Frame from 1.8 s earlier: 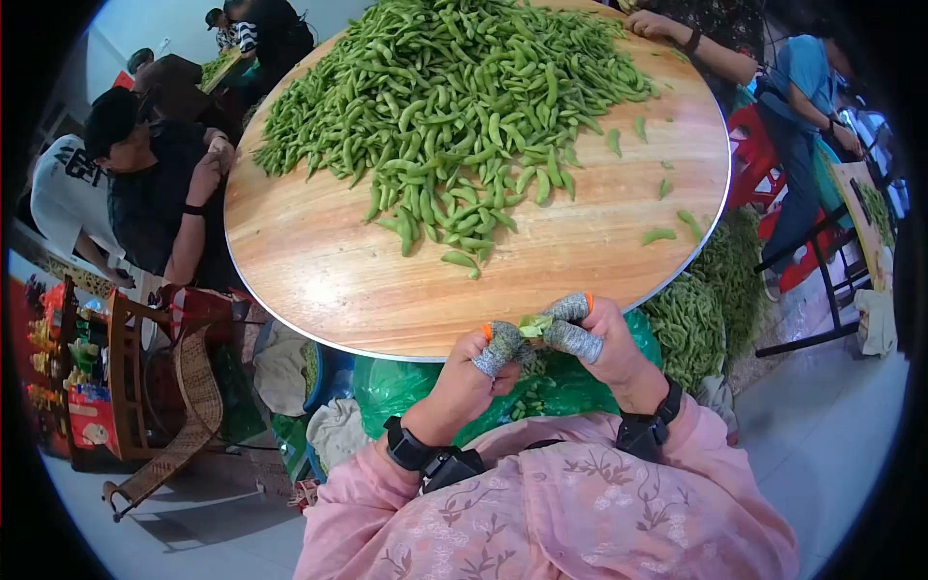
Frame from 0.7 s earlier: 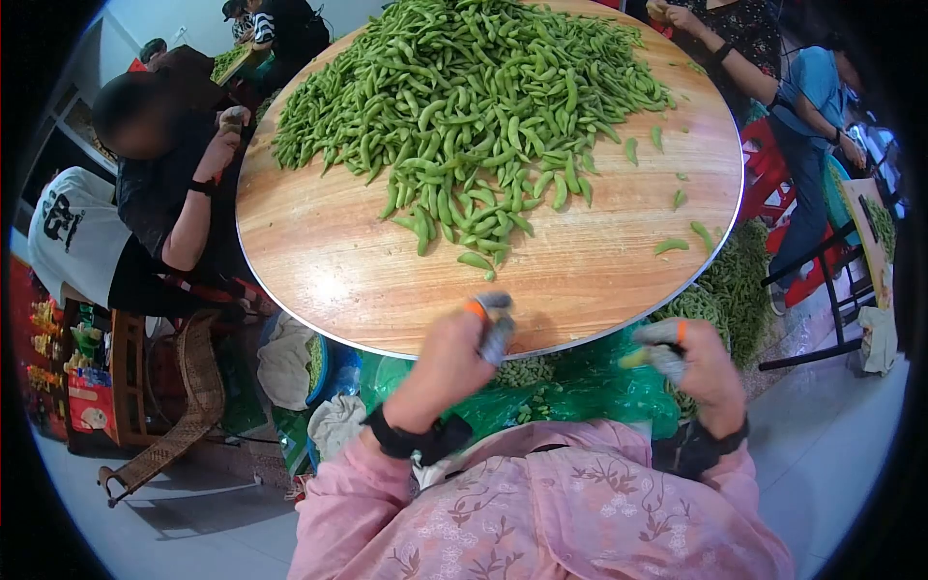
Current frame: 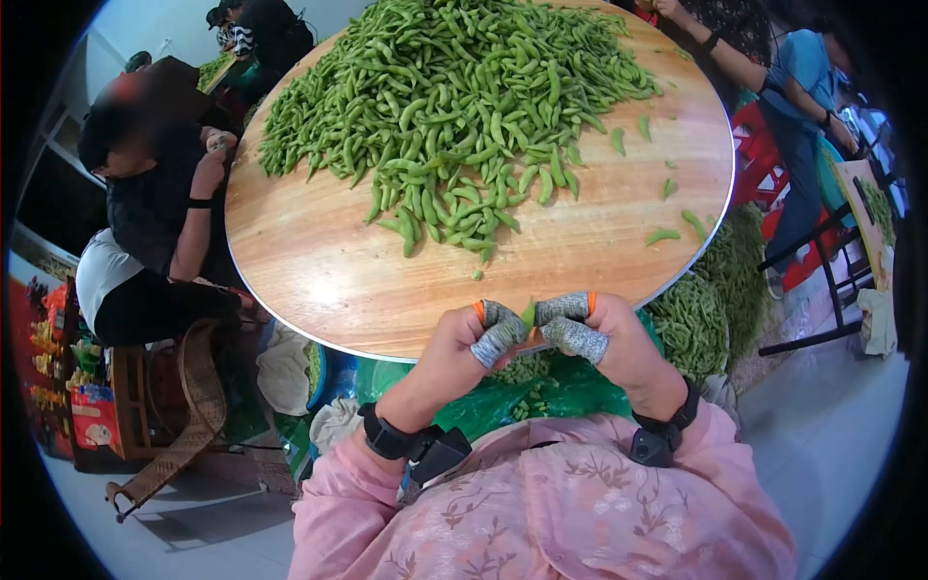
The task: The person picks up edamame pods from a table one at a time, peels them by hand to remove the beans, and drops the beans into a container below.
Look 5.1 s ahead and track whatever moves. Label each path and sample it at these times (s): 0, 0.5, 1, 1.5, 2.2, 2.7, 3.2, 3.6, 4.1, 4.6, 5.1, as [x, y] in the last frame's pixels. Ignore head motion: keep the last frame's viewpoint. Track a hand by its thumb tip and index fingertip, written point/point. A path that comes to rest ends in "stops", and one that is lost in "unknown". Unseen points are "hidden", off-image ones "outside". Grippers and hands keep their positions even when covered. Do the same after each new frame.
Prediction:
green edamame pod: [528, 316] [535, 328] [540, 324] [534, 358] hidden hidden hidden hidden hidden hidden hidden
green edamame pod: [477, 244] [477, 244] [477, 244] [477, 244] [477, 244] [482, 237] [546, 318] [547, 325] [535, 331] [580, 306] hidden
left hand: [521, 327]/[520, 343] [532, 353]/[528, 350] [536, 342]/[539, 341] [534, 368]/[537, 376] [509, 350]/[512, 331] [475, 263]/[470, 245] [530, 341]/[534, 318] [528, 352]/[537, 331] [519, 335]/[520, 326] [487, 309]/[498, 292] [500, 321]/[509, 300]
right hand: [552, 328]/[536, 318] [542, 334]/[538, 340] [550, 338]/[544, 332] [550, 369]/[543, 362] [698, 316]/[697, 311] [655, 324]/[649, 309] [565, 327]/[555, 336] [557, 331]/[549, 340] [547, 348]/[543, 336] [598, 312]/[594, 299] [694, 322]/[694, 310]

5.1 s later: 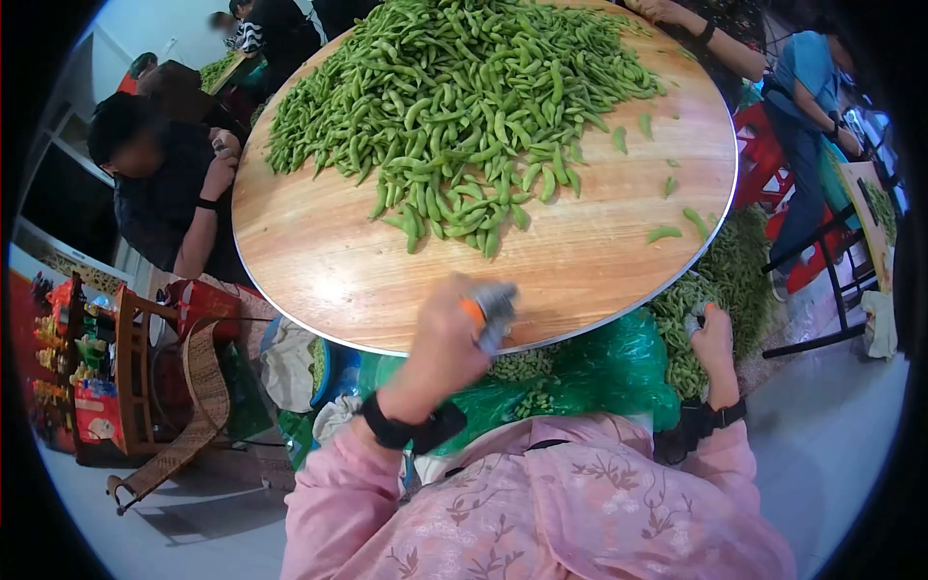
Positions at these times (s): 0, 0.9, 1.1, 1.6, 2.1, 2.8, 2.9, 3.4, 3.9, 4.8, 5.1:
green edamame pod: [492, 242] [527, 301] [535, 306] [538, 319] [533, 325] [523, 318] [525, 321] [524, 336] hidden hidden hidden
green edamame pod: hidden [483, 258] [483, 258] [483, 258] [483, 258] [483, 258] [483, 258] [483, 258] [483, 258] [539, 305] [543, 309]
left hand: [501, 315]/[510, 294] [511, 327]/[508, 302] [513, 335]/[519, 309] [520, 351]/[519, 326] [529, 349]/[527, 340] [502, 330]/[511, 335] [517, 328]/[518, 330] [515, 335]/[517, 349] [488, 282]/[470, 277] [528, 339]/[529, 319] [512, 347]/[519, 322]
right hand: [696, 321]/[696, 309] [556, 304]/[541, 310] [559, 308]/[547, 314] [553, 318]/[545, 321] [554, 322]/[541, 321] [540, 328]/[528, 320] [541, 322]/[530, 317] [533, 341]/[525, 337] [690, 320]/[680, 301] [558, 311]/[542, 312] [559, 315]/[546, 325]

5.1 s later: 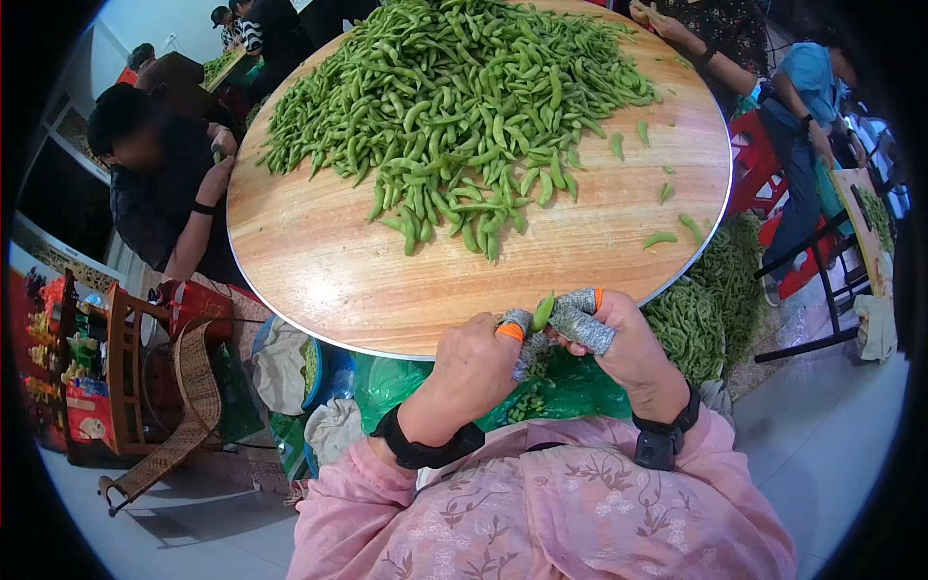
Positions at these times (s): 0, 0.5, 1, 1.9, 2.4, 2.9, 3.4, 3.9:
long green edamame pod: hidden hidden hidden hidden hidden [398, 238] [405, 254] [523, 286]
left hand: [511, 350]/[517, 324] [546, 349]/[534, 331] [525, 336]/[526, 340] [459, 233]/[444, 214] [449, 222]/[432, 223] [420, 240]/[423, 243] [424, 249]/[417, 238] [504, 314]/[512, 308]
right hand: [559, 317]/[546, 327] [557, 323]/[550, 330] [547, 339]/[541, 333] [708, 311]/[705, 290] [708, 319]/[706, 310] [615, 309]/[610, 290] [544, 321]/[532, 304] [548, 303]/[533, 298]

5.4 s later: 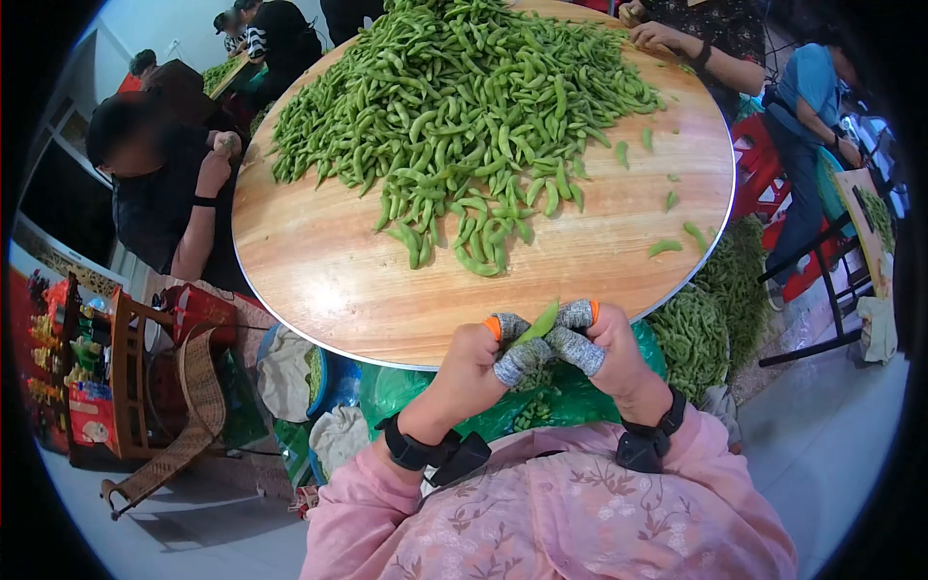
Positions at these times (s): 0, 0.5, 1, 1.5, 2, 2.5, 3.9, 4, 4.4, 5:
long green edamame pod: [539, 325] [531, 337] [531, 353] [531, 351] [549, 336] [534, 329] [536, 363] [535, 367] [544, 365] [571, 348]
left hand: [543, 348]/[535, 342] [529, 358]/[528, 364] [535, 377]/[532, 379] [527, 369]/[528, 372] [517, 374]/[525, 352] [531, 352]/[533, 345] [546, 371]/[540, 357] [547, 378]/[541, 363] [542, 381]/[549, 385] [505, 346]/[522, 328]
right hand: [553, 338]/[546, 337] [543, 354]/[543, 352] [543, 367]/[545, 370] [544, 372]/[544, 370] [563, 347]/[561, 345] [557, 351]/[549, 344] [556, 360]/[549, 357] [556, 365]/[549, 364] [555, 376]/[550, 375] [601, 336]/[593, 328]

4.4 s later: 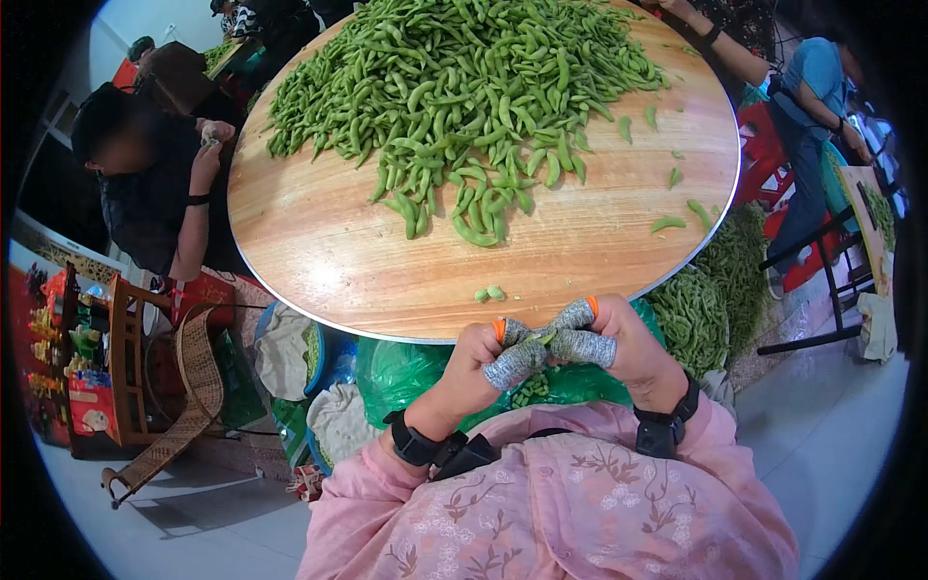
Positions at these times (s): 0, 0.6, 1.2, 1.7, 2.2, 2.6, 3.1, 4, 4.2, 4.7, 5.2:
long green edamame pod: [544, 338] [572, 321] hidden hidden hidden hidden hidden hidden hidden hidden hidden
green edamame pod: [471, 235] [473, 236] [475, 237] [534, 281] [545, 302] [545, 309] [538, 307] [538, 315] [531, 315] [577, 307] [621, 292]
left hand: [541, 354]/[549, 359] [504, 318]/[521, 298] [466, 245]/[464, 227] [513, 289]/[512, 280] [518, 336]/[522, 311] [534, 357]/[537, 325] [518, 309]/[526, 318] [531, 320]/[526, 340] [522, 324]/[531, 327] [495, 326]/[522, 316] [579, 330]/[547, 298]
right hand: [555, 349]/[550, 348] [603, 309]/[595, 301] [723, 307]/[721, 295] [571, 299]/[557, 288] [565, 303]/[551, 313] [560, 306]/[547, 315] [552, 312]/[539, 312] [548, 330]/[545, 330] [549, 326]/[543, 322] [605, 302]/[602, 296] [652, 284]/[648, 291]

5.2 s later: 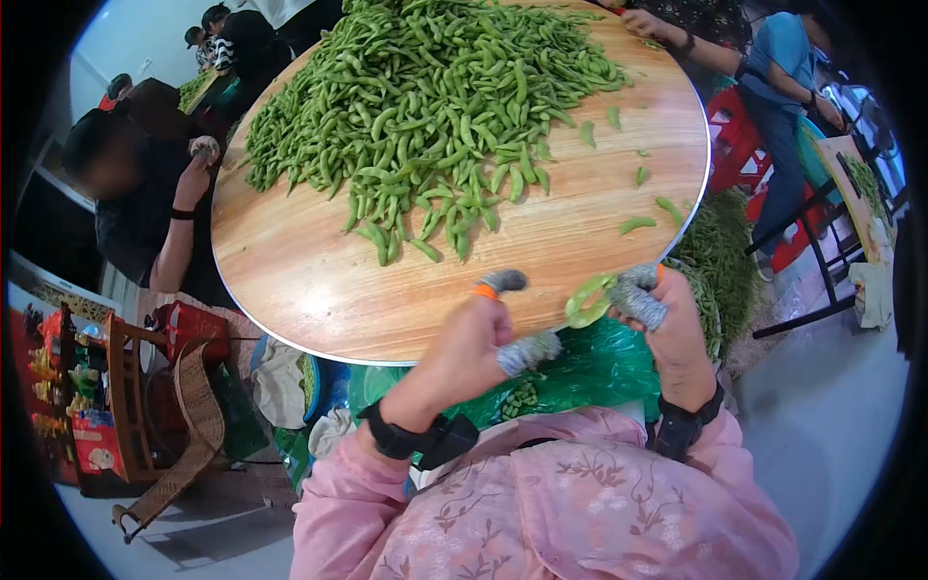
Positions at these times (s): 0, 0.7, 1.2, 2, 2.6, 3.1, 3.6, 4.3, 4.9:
green edamame pod: [587, 300] [558, 342] hidden hidden hidden hidden hidden hidden hidden
green edamame pod: [425, 249] [425, 249] [411, 246] [513, 316] [518, 317] [513, 325] [505, 340] hidden hidden
green edamame pod: hidden hidden hidden [456, 246] [456, 246] [456, 246] [456, 246] [461, 243] [483, 299]
left hand: [546, 342]/[513, 313] [525, 345]/[548, 342] [421, 249]/[400, 253] [504, 338]/[508, 332] [494, 353]/[497, 333] [504, 336]/[504, 342] [506, 346]/[503, 356] [458, 253]/[441, 253] [479, 287]/[483, 281]
right hand: [618, 289]/[615, 296] [587, 327]/[581, 318] [676, 298]/[673, 283] [531, 311]/[513, 306] [534, 317]/[520, 320] [520, 329]/[510, 323] [517, 345]/[509, 340] [672, 289]/[670, 270] [504, 321]/[497, 305]

